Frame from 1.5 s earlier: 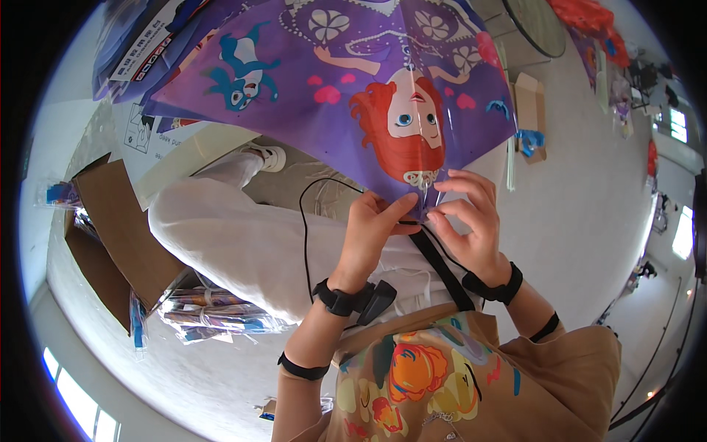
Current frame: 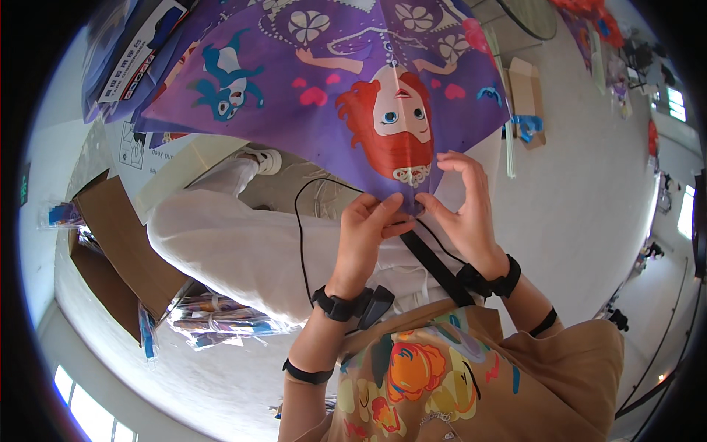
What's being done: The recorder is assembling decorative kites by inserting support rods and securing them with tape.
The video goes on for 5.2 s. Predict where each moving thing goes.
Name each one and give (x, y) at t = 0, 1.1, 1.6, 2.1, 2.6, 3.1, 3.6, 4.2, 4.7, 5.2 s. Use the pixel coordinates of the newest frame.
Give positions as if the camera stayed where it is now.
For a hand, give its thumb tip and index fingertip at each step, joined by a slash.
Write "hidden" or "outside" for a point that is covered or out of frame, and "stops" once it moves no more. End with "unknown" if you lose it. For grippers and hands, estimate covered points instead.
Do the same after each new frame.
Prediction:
purple princess kite sheet: (376, 61) (277, 12) (300, 10) (300, 14) outside outside (340, 4) (344, 5) (349, 6) (327, 18)
piece of clear tape: hidden hidden outside outside outside (387, 135) (391, 133) (392, 142) (395, 145) (392, 150)
left hand: (402, 200)/(401, 197) (302, 274)/(286, 252) (332, 133)/(335, 132) (317, 132)/(325, 132) (350, 119)/(357, 121) (368, 130)/(386, 130) (371, 132)/(390, 138) (375, 127)/(396, 140) (390, 127)/(393, 134) (379, 135)/(379, 132)
right hand: (424, 193)/(445, 165) outside outside outside (422, 41)/(416, 40) (406, 140)/(426, 130) (405, 143)/(422, 141) (406, 147)/(418, 152) (405, 152)/(415, 154) (443, 175)/(437, 169)

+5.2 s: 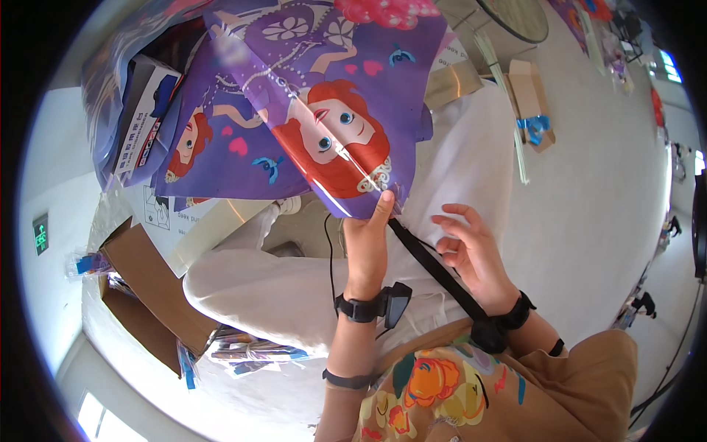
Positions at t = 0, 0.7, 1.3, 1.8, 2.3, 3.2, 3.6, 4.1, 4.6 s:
purple princess kite sheet: (315, 75) (316, 81) (329, 78) (303, 217) (330, 373) (293, 104) stops
piece of clear tape: (398, 200) (399, 218) hidden hidden hidden hidden hidden hidden hidden
left hand: (384, 189)/(385, 182) (378, 209)/(382, 198) (368, 219)/(370, 209) (274, 422)/(249, 399) (132, 416)/(109, 386) (275, 96)/(264, 63) (141, 125)/(143, 113) (137, 129)/(134, 123) (138, 127)/(135, 120)
right hand: (447, 218)/(443, 209) (413, 230)/(404, 236) (406, 204)/(408, 210) (519, 195)/(492, 185) (582, 267)/(490, 332) outside outside outside outside

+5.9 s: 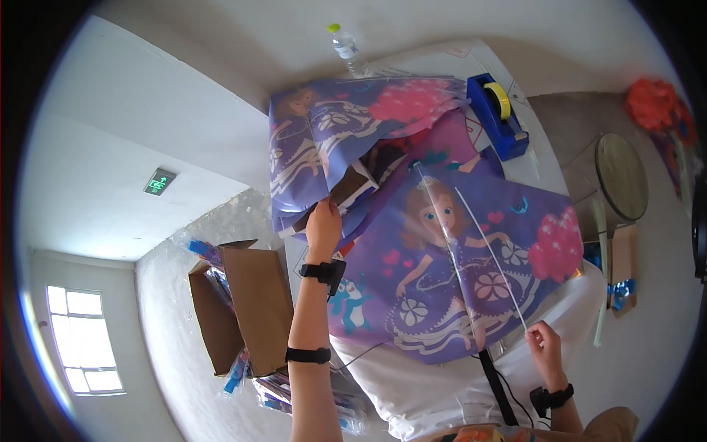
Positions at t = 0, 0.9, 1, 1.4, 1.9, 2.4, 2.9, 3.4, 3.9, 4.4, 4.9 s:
thin white support rod: (495, 260) (459, 288) (459, 289) (460, 287) (464, 284) (472, 281) (459, 338) (483, 413) (476, 427) (482, 416) (473, 405)
thin white support rod: (495, 260) (459, 288) (459, 289) (460, 287) (464, 284) (472, 281) (458, 342) (479, 414) (474, 428) (480, 417) (467, 412)
small white rod connector: hidden hidden hidden hidden hidden hidden (444, 361) (458, 402) (468, 434) (465, 414) (451, 403)
left hand: (329, 200)/(326, 194) (360, 175)/(363, 166) (358, 175)/(362, 166) (351, 171)/(356, 161) (346, 176)/(348, 167) (344, 185)/(342, 182) (438, 363)/(438, 359) (495, 429)/(498, 429) (462, 436)/(462, 432) (461, 416)/(461, 410) (447, 407)/(446, 402)
right hand: (530, 334)/(531, 335) (515, 344)/(517, 343) (516, 344)/(517, 343) (517, 344)/(518, 344) (519, 343)/(520, 344) (524, 345)/(525, 347) (532, 389)/(531, 388) (496, 434)/(501, 414) (482, 439)/(486, 436) (487, 428)/(492, 424) (475, 422)/(484, 418)

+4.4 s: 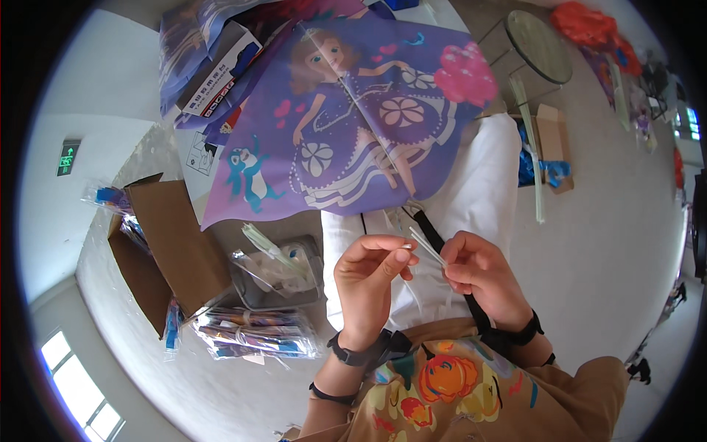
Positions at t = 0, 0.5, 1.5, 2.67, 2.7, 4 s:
thin white support rod: (434, 253) (416, 243) (414, 244) (405, 250) stops
thin white support rod: (432, 255) (408, 248) (414, 253) (404, 256) stops
small white rod connector: (407, 246) (370, 227) (375, 232) hidden hidden hidden
left hand: (402, 250)/(400, 242) (377, 239)/(374, 233) (379, 244)/(370, 240) (354, 231)/(354, 223) (355, 232)/(355, 224) (366, 242)/(370, 226)
right hand: (448, 269)/(453, 265) (428, 267)/(439, 259) (429, 265)/(441, 257) (423, 266)/(435, 258) stops

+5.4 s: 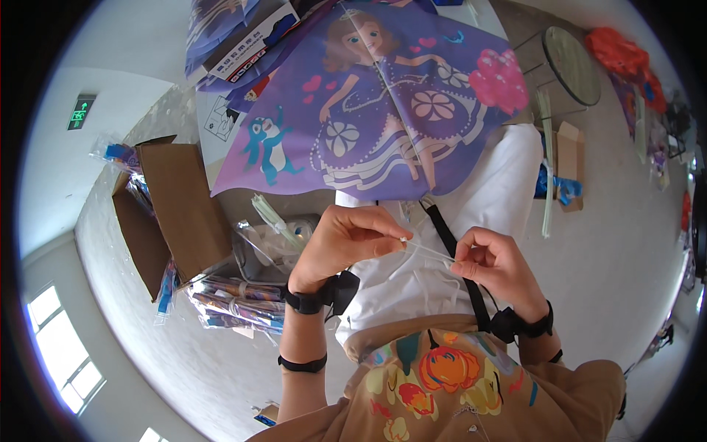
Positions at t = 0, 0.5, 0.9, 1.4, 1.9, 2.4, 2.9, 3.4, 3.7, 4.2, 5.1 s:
purple princess kite sheet: (389, 97) (389, 97) (389, 97) (389, 97) (380, 95) (369, 98) stops
thin white support rod: (436, 253) (461, 128) outside outside (470, 7) outside outside outside outside outside outside
thin white support rod: (436, 260) (427, 177) (349, 55) (359, 79) stops
small white rod connector: (403, 240) (468, 148) (419, 52) (388, 8) (395, 8) (402, 8) (400, 6) (399, 3) (403, 6) (442, 7) (447, 8)
small white rod connector: hidden (461, 157) (355, 37) (324, 19) stops
left hand: (395, 248)/(405, 237) (419, 175)/(432, 164) (338, 60)/(343, 57) (291, 72)/(280, 76) (384, 81)/(385, 47) (368, 61)/(367, 37) (353, 59)/(359, 31) stops
right hand: (451, 264)/(462, 260) (452, 178)/(464, 173) (351, 51)/(357, 50) (385, 31)/(387, 34) (435, 33)/(430, 28) (406, 32)/(400, 27) (405, 32)/(400, 27) (400, 33)/(399, 23) (395, 33)/(398, 25) (436, 35)/(439, 29) unknown

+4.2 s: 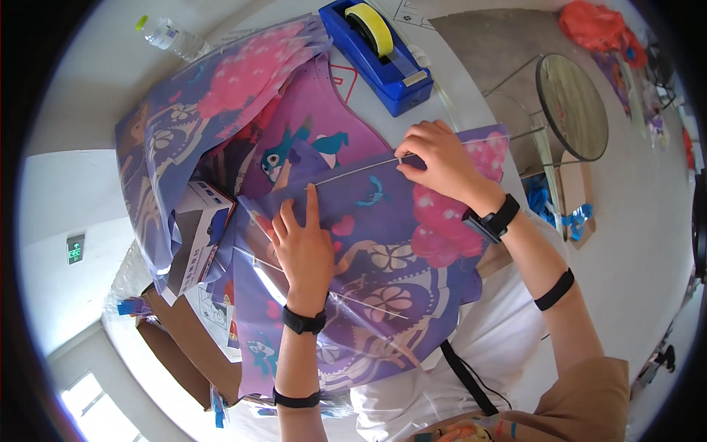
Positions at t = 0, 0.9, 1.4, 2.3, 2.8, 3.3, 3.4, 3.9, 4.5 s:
purple princess kite sheet: (348, 271) (348, 271) (348, 271) (343, 283) (342, 289) (337, 291) (338, 292) (342, 297) (352, 304)
thin white support rod: (409, 156) (413, 156) (416, 156) (426, 204) stops
small white rod connector: (400, 161) (408, 175) (413, 184) stops

